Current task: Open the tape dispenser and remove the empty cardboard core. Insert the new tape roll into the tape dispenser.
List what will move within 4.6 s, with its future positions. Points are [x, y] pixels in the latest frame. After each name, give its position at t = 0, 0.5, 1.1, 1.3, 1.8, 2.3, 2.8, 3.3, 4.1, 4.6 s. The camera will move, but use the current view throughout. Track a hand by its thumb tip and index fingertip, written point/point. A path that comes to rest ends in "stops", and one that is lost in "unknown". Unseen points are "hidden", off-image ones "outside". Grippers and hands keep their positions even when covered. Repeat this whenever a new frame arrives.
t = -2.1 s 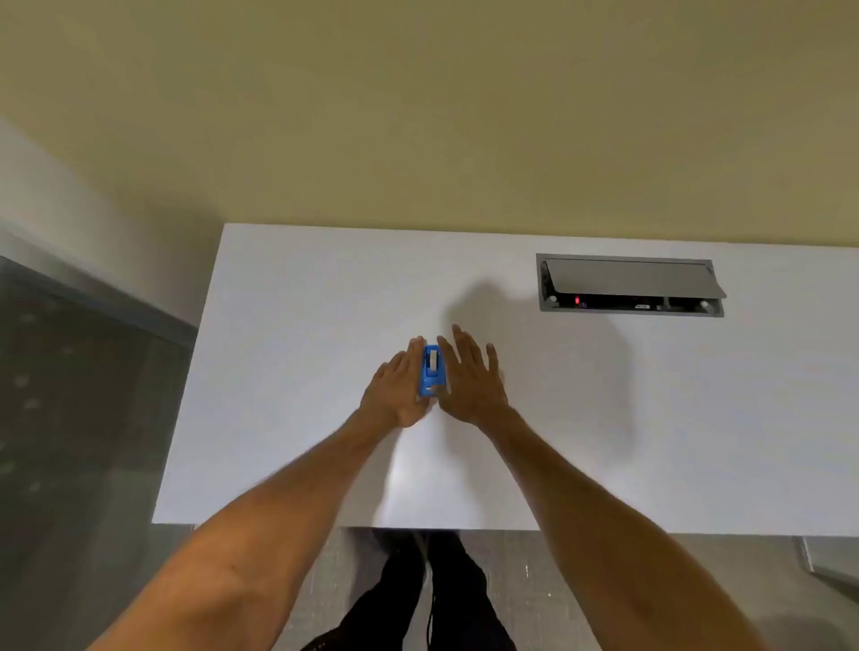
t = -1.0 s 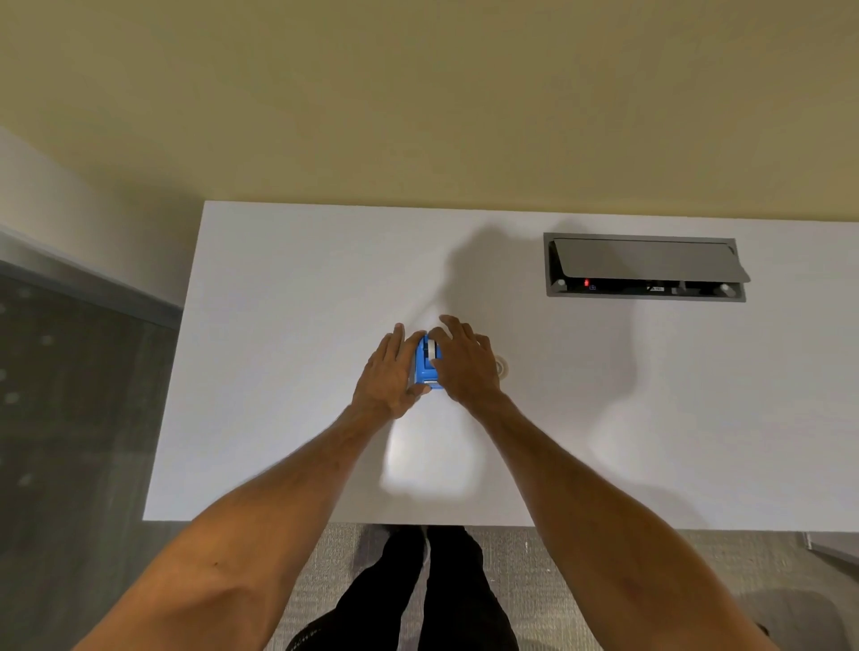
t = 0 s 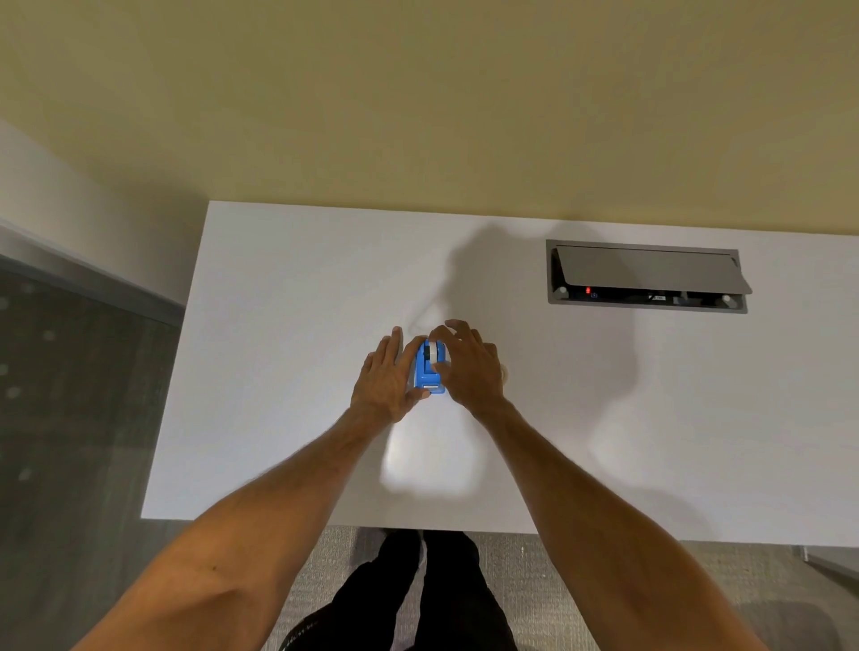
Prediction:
empty white tape core: [432, 352] [429, 348] [424, 358] [425, 357] [420, 358] [419, 360] [414, 359] [386, 342] [368, 344] [374, 346]
left hand: [431, 391]/[415, 337] [411, 369]/[413, 344] [415, 357]/[426, 361] [419, 358]/[428, 359] [413, 357]/[421, 359] [414, 346]/[433, 362] [413, 347]/[423, 360] [396, 343]/[387, 338] [370, 356]/[367, 332] [390, 347]/[383, 324]
right hand: [432, 358]/[437, 333] [430, 355]/[434, 335] [433, 375]/[431, 350] [434, 371]/[431, 350] [430, 372]/[429, 348] [431, 375]/[434, 359] [434, 369]/[434, 358] [435, 359]/[434, 349] [440, 361]/[439, 351] [443, 361]/[442, 353]

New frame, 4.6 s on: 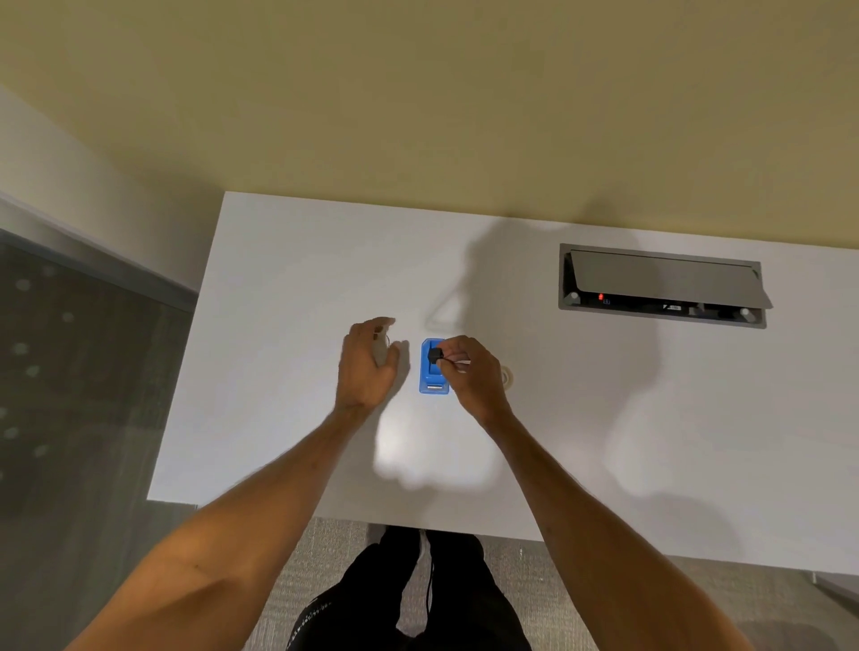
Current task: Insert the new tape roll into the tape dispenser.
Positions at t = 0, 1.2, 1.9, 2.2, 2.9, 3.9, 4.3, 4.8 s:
black dispenser spindle: [436, 354] [459, 361] [461, 359] [458, 360] [445, 354] [457, 365] stops
new roll of clear tape: [502, 377] [502, 377] [500, 379] [490, 380] [459, 356] [463, 363] stops
left hand: [395, 346]/[390, 322] [451, 365]/[454, 357] [455, 359]/[462, 353] [451, 361]/[456, 357] [436, 359]/[439, 346] [447, 367]/[451, 353] stops
right hand: [447, 362]/[448, 354] [506, 397]/[508, 354] [503, 397]/[504, 360] [490, 400]/[489, 365] [460, 368]/[460, 346] [468, 383]/[469, 356] stops

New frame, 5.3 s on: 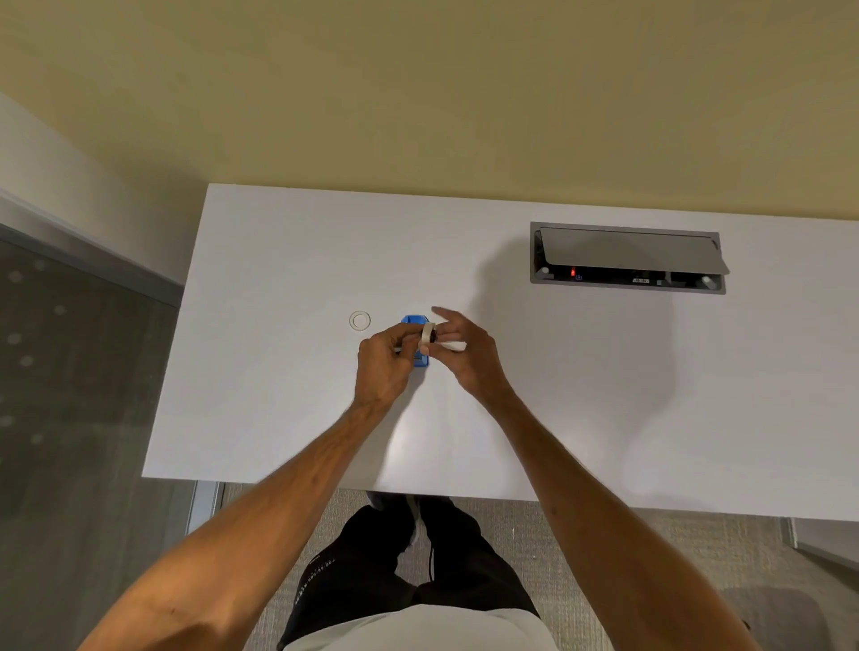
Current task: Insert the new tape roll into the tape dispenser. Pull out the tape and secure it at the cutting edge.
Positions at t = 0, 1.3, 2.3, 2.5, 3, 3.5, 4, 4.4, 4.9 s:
black dispenser spindle: [431, 336] [420, 329] [414, 325] [414, 325] [414, 329] hidden hidden hidden hidden
new roll of clear tape: [428, 334] [420, 327] stops
left hand: [412, 337]/[426, 328] [425, 362]/[399, 312] [423, 353]/[408, 323] [421, 355]/[407, 324] [421, 357]/[407, 325] [418, 350]/[403, 310] [417, 335]/[413, 317] stops
right hand: [424, 346]/[435, 315] [423, 339]/[428, 320] [412, 334]/[420, 309] [413, 333]/[419, 308] [410, 337]/[421, 311] [411, 337]/[420, 312] [414, 327]/[424, 313] [412, 330]/[422, 316] [421, 325]/[423, 317]

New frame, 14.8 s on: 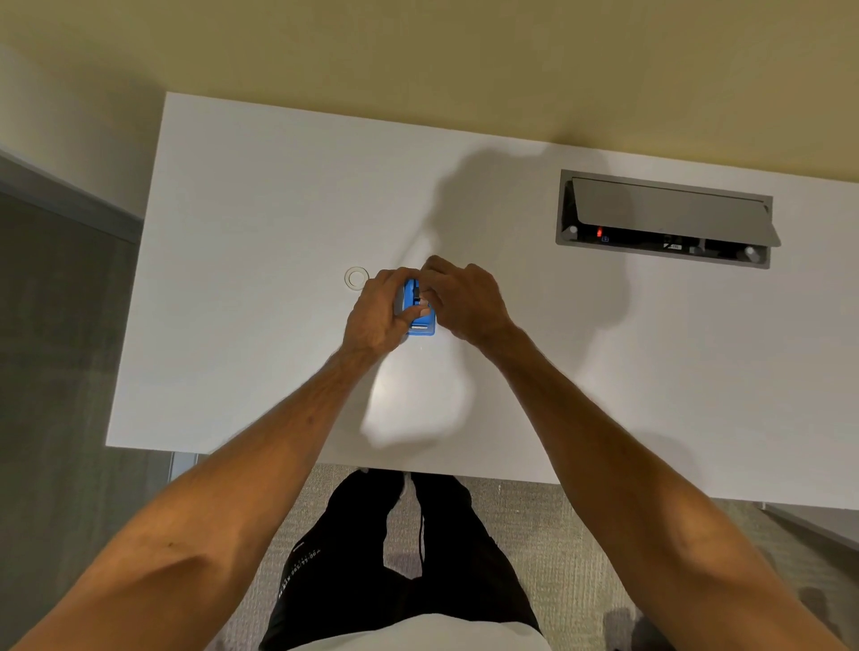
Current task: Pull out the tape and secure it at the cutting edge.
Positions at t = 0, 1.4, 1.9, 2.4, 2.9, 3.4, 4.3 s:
left hand: [426, 303]/[414, 279] [426, 307]/[419, 279] [433, 327]/[413, 269] [420, 337]/[411, 277] stops
right hand: [425, 295]/[435, 288] [428, 300]/[435, 293] [427, 292]/[432, 288] [431, 308]/[436, 310] [425, 325]/[431, 328] [425, 333]/[429, 336] [423, 338]/[428, 336]

